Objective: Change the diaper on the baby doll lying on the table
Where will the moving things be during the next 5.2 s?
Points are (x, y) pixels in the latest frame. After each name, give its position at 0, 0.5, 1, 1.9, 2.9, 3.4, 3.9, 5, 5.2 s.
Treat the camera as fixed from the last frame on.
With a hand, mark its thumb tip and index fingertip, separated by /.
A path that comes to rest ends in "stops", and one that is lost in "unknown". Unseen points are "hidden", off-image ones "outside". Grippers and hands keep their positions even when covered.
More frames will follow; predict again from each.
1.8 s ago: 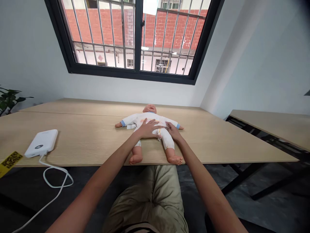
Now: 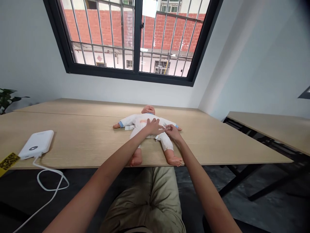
white printed diaper: (152, 135) (152, 136) (152, 136) (149, 133) (149, 133) (149, 133) (149, 133) (146, 130) (147, 129)
left hand: (165, 130)/(165, 129) (163, 131)/(162, 133) (164, 131)/(163, 132) (159, 123)/(159, 117) (152, 118)/(150, 118) (150, 116)/(151, 117) (153, 123)/(153, 124) (129, 125)/(128, 124) (129, 122)/(129, 122)
right hand: (163, 130)/(165, 127) (161, 134)/(162, 130) (166, 127)/(170, 124) (154, 119)/(157, 115) (153, 121)/(154, 123) (153, 120)/(153, 122) (153, 124)/(153, 124) (160, 119)/(159, 121) (156, 116)/(156, 118)

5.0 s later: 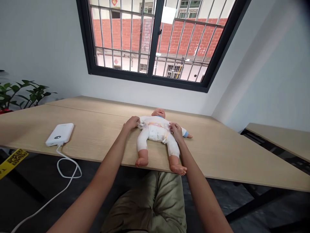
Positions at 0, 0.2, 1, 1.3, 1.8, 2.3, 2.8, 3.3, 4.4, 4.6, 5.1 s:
left hand: (139, 126)/(139, 125) (139, 123)/(140, 123) (147, 122)/(150, 123) (150, 121)/(149, 119) (151, 126)/(152, 124) (148, 125)/(150, 124) (148, 125)/(150, 122) (152, 125)/(151, 122) (155, 127)/(154, 122) (154, 127)/(153, 121) (154, 127)/(154, 126)
right hand: (171, 123)/(170, 126) (167, 120)/(167, 122) (146, 125)/(148, 126) (149, 123)/(153, 125) (151, 120)/(153, 122) (152, 122)/(156, 125) (151, 124)/(155, 126) (153, 124)/(155, 123) (164, 128)/(162, 128) stops

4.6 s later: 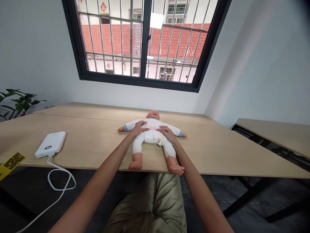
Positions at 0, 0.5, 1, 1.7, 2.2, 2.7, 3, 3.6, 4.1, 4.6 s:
left hand: (149, 129)/(148, 123) (149, 129)/(149, 128) (148, 129)/(148, 130) (148, 129)/(148, 130) (147, 129)/(149, 128) (148, 128)/(148, 130) (147, 128)/(149, 127) (147, 129)/(149, 128) (147, 129)/(147, 130) (148, 127)/(146, 122)

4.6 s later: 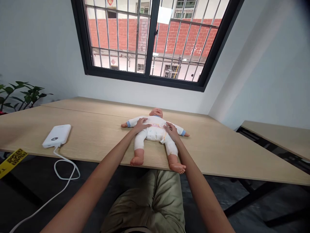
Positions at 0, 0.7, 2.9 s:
left hand: (151, 125)/(149, 119) (151, 125)/(147, 120) (144, 123)/(143, 119)
right hand: (164, 126)/(165, 123) (167, 126)/(167, 125) (172, 124)/(173, 123)

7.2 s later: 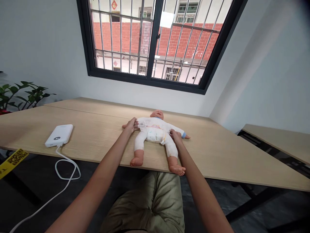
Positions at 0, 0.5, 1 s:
left hand: (138, 117)/(139, 120) (152, 120)/(154, 123) (153, 124)/(152, 120)

